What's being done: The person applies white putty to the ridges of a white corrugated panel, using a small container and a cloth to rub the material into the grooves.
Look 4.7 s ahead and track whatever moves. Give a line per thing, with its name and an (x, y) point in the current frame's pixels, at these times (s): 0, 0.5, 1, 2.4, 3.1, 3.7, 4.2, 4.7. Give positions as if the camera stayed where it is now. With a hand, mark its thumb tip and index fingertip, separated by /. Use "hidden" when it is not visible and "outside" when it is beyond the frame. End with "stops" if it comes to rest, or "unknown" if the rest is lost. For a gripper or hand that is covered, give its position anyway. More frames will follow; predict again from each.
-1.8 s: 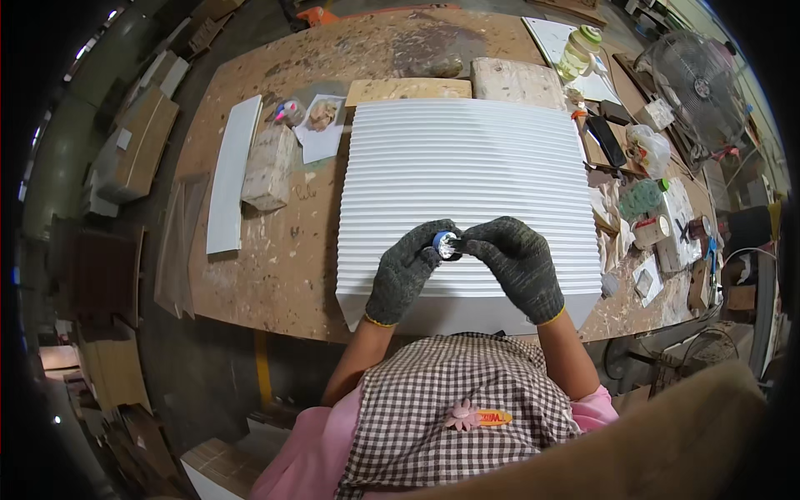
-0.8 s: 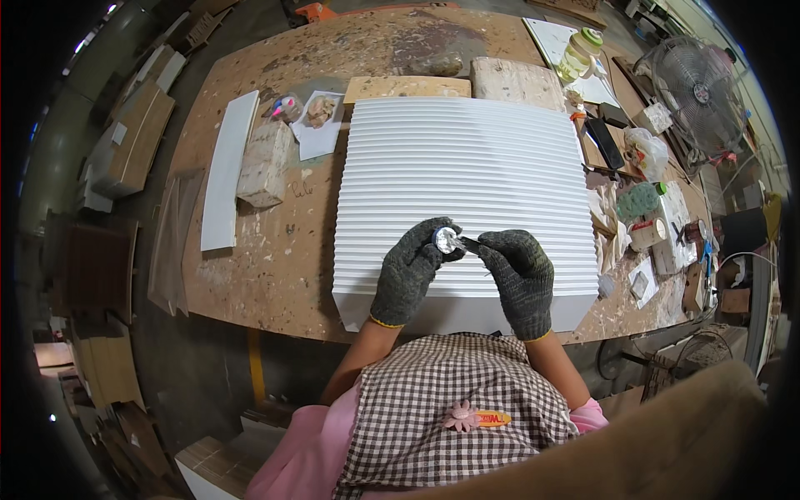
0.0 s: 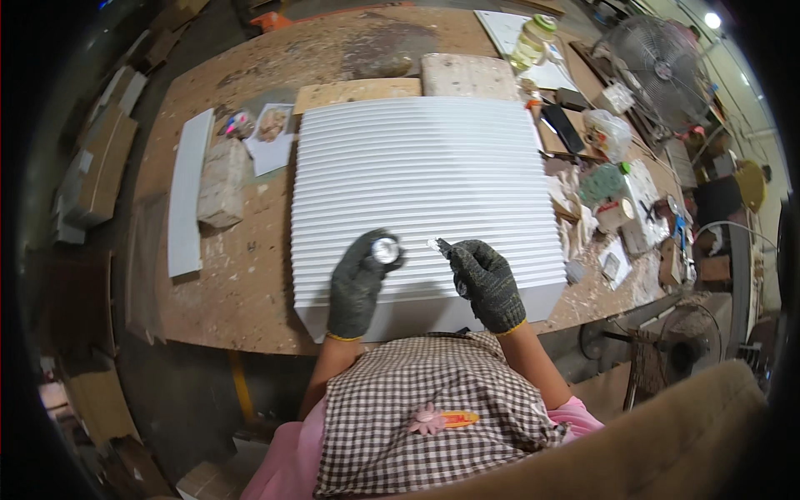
small blue cap of white putty: (385, 250) (353, 256) (335, 259) (343, 256) (357, 256) (382, 263) (386, 261) (373, 262)
thin dark metal blade: (442, 246) (534, 198) (515, 189) (511, 189) (506, 197) (392, 260) (405, 255) (465, 227)
left hand: (375, 257)/(384, 232) (344, 263)/(349, 240) (325, 265)/(332, 245) (333, 263)/(340, 242) (342, 254)/(348, 235) (367, 268)/(377, 243) (370, 265)/(383, 240) (356, 267)/(374, 243)
right hand: (460, 250)/(450, 251) (549, 216)/(554, 200) (529, 177)/(527, 173) (523, 174)/(523, 174) (523, 184)/(520, 184) (421, 272)/(406, 263) (438, 249)/(425, 240) (486, 220)/(479, 204)

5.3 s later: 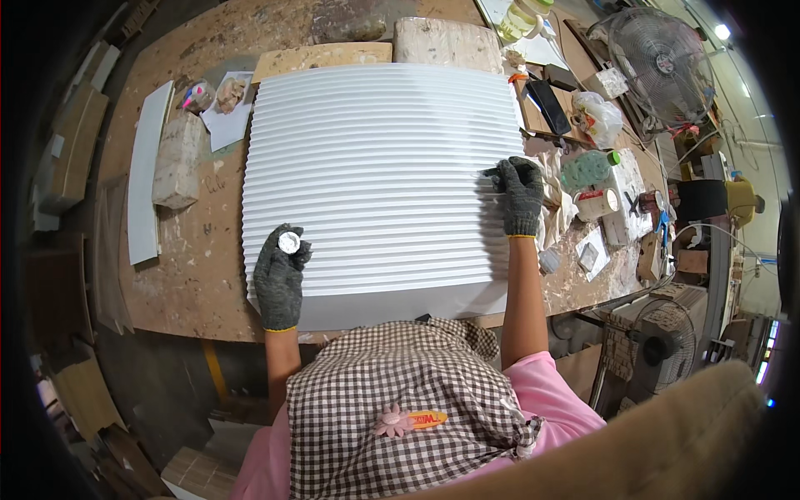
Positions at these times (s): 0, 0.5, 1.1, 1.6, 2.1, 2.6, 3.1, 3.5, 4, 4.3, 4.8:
small blue cap of white putty: (289, 242) (289, 242) (289, 241) (289, 242) (290, 242) (289, 243) (247, 246) (264, 242) (271, 241) stops
thin dark metal blade: (490, 172) (491, 172) (487, 173) (484, 175) (482, 175) (480, 176) (481, 154) (337, 115) (303, 101) stops
left hand: (280, 250)/(285, 227) (279, 251)/(285, 227) (279, 248)/(285, 226) (278, 247)/(286, 225) (280, 249)/(286, 225) (279, 249)/(286, 226) (241, 254)/(244, 234) (257, 249)/(257, 231) (266, 248)/(266, 231) stops
right hand: (505, 164)/(510, 160) (505, 162)/(510, 160) (501, 165)/(506, 162) (498, 168)/(504, 166) (497, 171)/(502, 169) (493, 180)/(497, 173) (508, 149)/(504, 149) (346, 98)/(353, 93) (304, 89)/(311, 83) stops

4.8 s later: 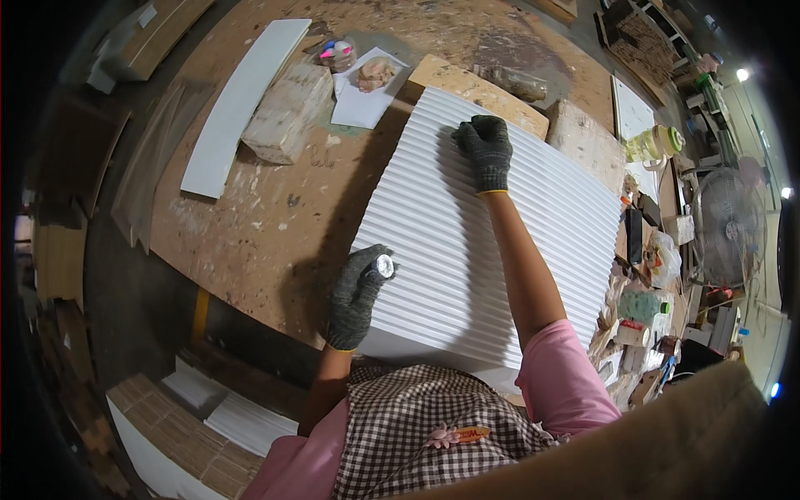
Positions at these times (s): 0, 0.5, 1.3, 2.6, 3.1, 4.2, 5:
small blue cap of white putty: (385, 266) (379, 265) (380, 264) (379, 264) (379, 262) (328, 316) (466, 380)
thin dark metal blade: (455, 135) (520, 154) (518, 156) (515, 158) (515, 157) (500, 348) hidden
left hand: (378, 271)/(381, 251) (373, 270)/(378, 252) (373, 269)/(377, 251) (373, 269)/(377, 251) (373, 268)/(378, 250) (316, 325)/(327, 304) (462, 380)/(477, 357)
right hand: (463, 125)/(472, 122) (533, 145)/(540, 141) (529, 147)/(535, 145) (524, 153)/(531, 151) (522, 154)/(529, 152) (518, 346)/(522, 339) (466, 401)/(482, 373)

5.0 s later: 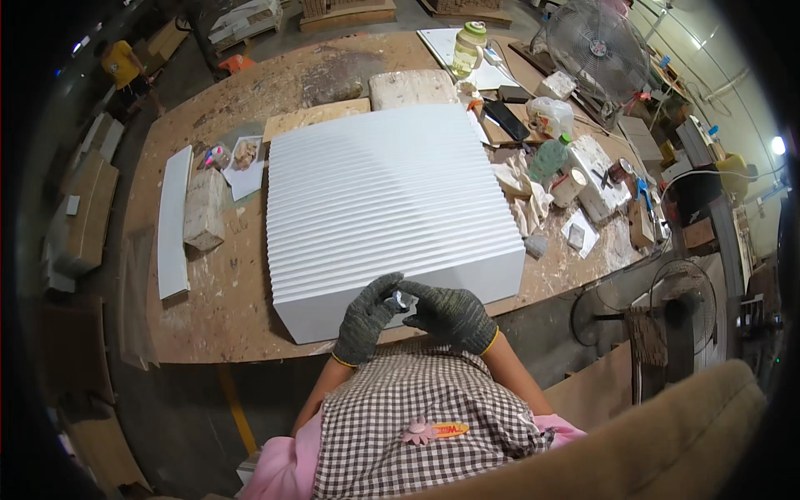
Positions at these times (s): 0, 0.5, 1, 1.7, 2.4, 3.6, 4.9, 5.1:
small blue cap of white putty: (401, 301) (505, 259) (588, 150) (585, 157) hidden hidden hidden hidden
small dark red tin can: (619, 171) (619, 171) (614, 174) (609, 178) (589, 150) (597, 145) stops
small white square putty pad: (576, 235) (576, 235) (576, 235) (576, 235) (576, 235) (576, 235) (545, 209) (537, 206)
left hand: (397, 302)/(396, 277) (486, 267)/(482, 233) (453, 242)/(448, 220) (449, 246)/(441, 226) (451, 243)/(443, 225) (414, 233)/(406, 220) (554, 223)/(536, 205) (545, 222)/(526, 194)
right hand: (412, 318)/(402, 284) (508, 267)/(507, 246) (587, 151)/(590, 149) (608, 172)/(615, 169) (587, 148)/(594, 141) (588, 178)/(588, 172) (561, 213)/(556, 194) (538, 205)/(536, 194)

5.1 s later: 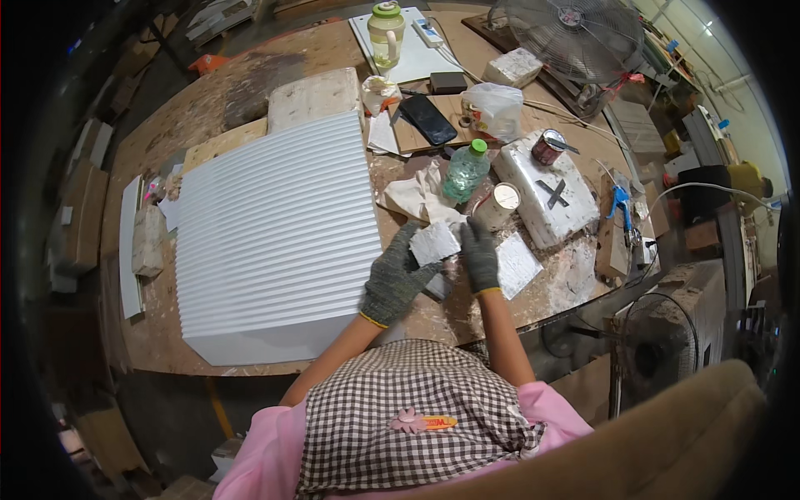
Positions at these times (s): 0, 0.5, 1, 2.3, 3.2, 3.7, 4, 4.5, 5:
small white square putty pad: (434, 242) (400, 241) (400, 249) (428, 250) (456, 219) (454, 216) (446, 218) (442, 221) (428, 236)
cream can with red label: (499, 206) (496, 206) (444, 227) (462, 226) stops
small putty-coated spatula: hidden hidden hidden (497, 214) (505, 218) (485, 219) (492, 224) (480, 229) hidden
left hand: (437, 267)/(416, 228) (405, 263)/(381, 230) (408, 269)/(384, 235) (427, 273)/(414, 230) (451, 236)/(440, 198) (454, 234)/(445, 199) (447, 238)/(439, 203) (442, 241)/(434, 201) (430, 256)/(420, 218)
right hand: (452, 233)/(455, 216) (492, 197)/(513, 180) (433, 233)/(451, 202) (506, 211)/(507, 212) (524, 229)/(520, 230) (501, 240)/(501, 230) (508, 247)/(509, 235) (492, 240)/(490, 237) (499, 212)/(496, 206)

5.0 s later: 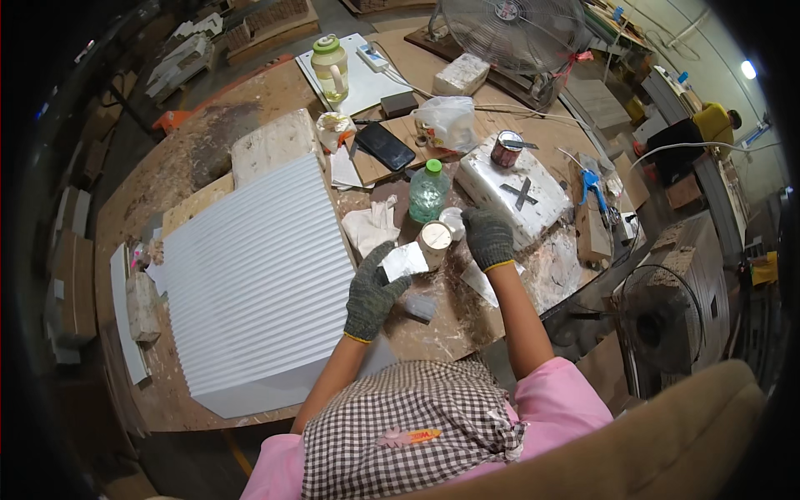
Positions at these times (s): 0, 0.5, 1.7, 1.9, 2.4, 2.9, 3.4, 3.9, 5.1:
small white square putty pad: (404, 261) (411, 264) (409, 236) (416, 234) (407, 237) (405, 267) (330, 328) (328, 336) hidden
cream can with red label: (434, 244) (434, 244) (434, 244) (434, 244) (434, 244) (434, 244) (426, 246) (480, 213) (457, 222)
small putty-coated spatula: hidden hidden (473, 228) (462, 235) (444, 249) (467, 221) hidden hidden hidden
left hand: (409, 280)/(393, 246) (416, 285)/(400, 250) (413, 256)/(397, 222) (419, 253)/(403, 217) (412, 257)/(398, 222) (406, 289)/(389, 245) (340, 344)/(313, 315) (336, 352)/(309, 321) (479, 321)/(475, 282)
right hand: (471, 223)/(468, 217) (464, 226)/(463, 226) (490, 232)/(485, 235) (479, 239)/(472, 239) (477, 261)/(473, 250) (480, 232)/(482, 227) (422, 235)/(435, 213) (486, 198)/(503, 177) (499, 284)/(511, 267)

